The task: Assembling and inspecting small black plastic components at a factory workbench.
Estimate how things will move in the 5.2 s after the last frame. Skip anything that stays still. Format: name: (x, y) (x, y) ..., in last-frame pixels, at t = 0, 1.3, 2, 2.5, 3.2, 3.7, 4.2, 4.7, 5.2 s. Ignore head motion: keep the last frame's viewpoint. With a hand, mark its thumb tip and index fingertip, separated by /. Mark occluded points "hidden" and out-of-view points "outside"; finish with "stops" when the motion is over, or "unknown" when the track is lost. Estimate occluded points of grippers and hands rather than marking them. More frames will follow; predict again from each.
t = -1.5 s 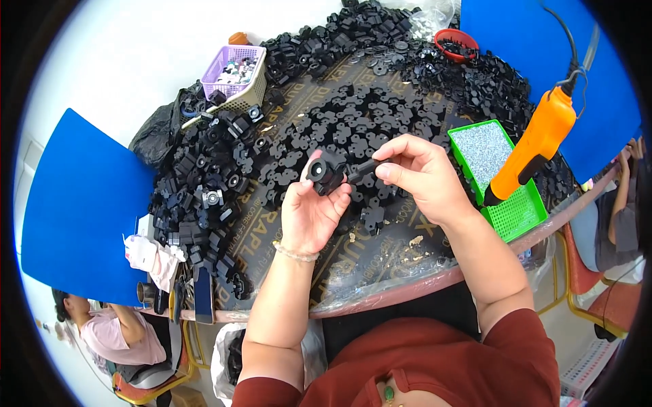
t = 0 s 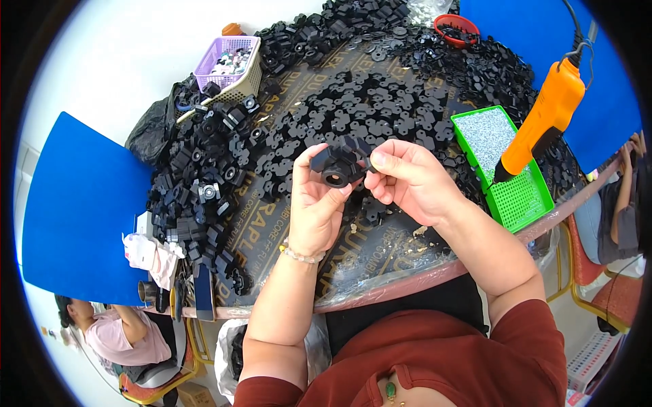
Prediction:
black plastic housing with round socket: (337, 166) (269, 217) hidden hidden hidden hidden hidden hidden hidden
black plastic housing with round socket: hidden hidden (255, 137) (287, 124) (348, 173) (343, 184) hidden hidden hidden
flat black plastic plate: hidden hidden (441, 179) (413, 173) (361, 165) (354, 168) hidden hidden hidden
left hand: (352, 187)/(323, 144) (267, 234)/(260, 201) (255, 145)/(254, 125) (285, 140)/(278, 104) (350, 194)/(316, 154) (353, 202)/(315, 155) (261, 203)/(248, 193) (257, 148)/(241, 131) (244, 138)/(234, 123)
right hand: (376, 153)/(372, 162) (440, 170)/(449, 156) (450, 183)/(457, 176) (415, 156)/(411, 140) (372, 159)/(363, 153) (362, 179)/(362, 159) (379, 149)/(377, 137) (428, 176)/(431, 161) (437, 190)/(442, 180)

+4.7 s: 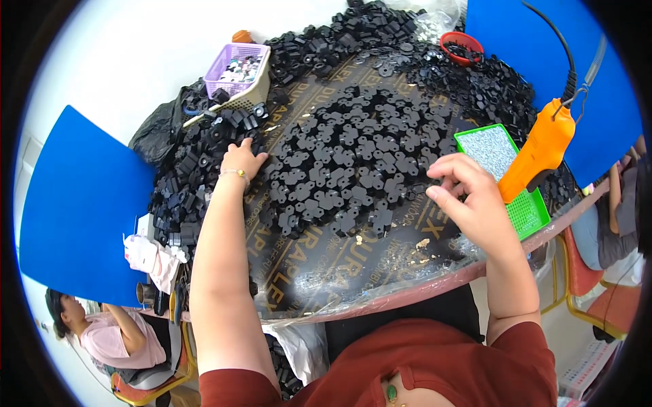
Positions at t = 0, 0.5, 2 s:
black plastic housing with round socket: hidden (247, 138) (359, 181)
left hand: (264, 156)/(248, 139) (254, 146)/(244, 130) (363, 203)/(353, 157)
right hand: (433, 191)/(436, 177) (439, 203)/(444, 194) (389, 182)/(379, 163)

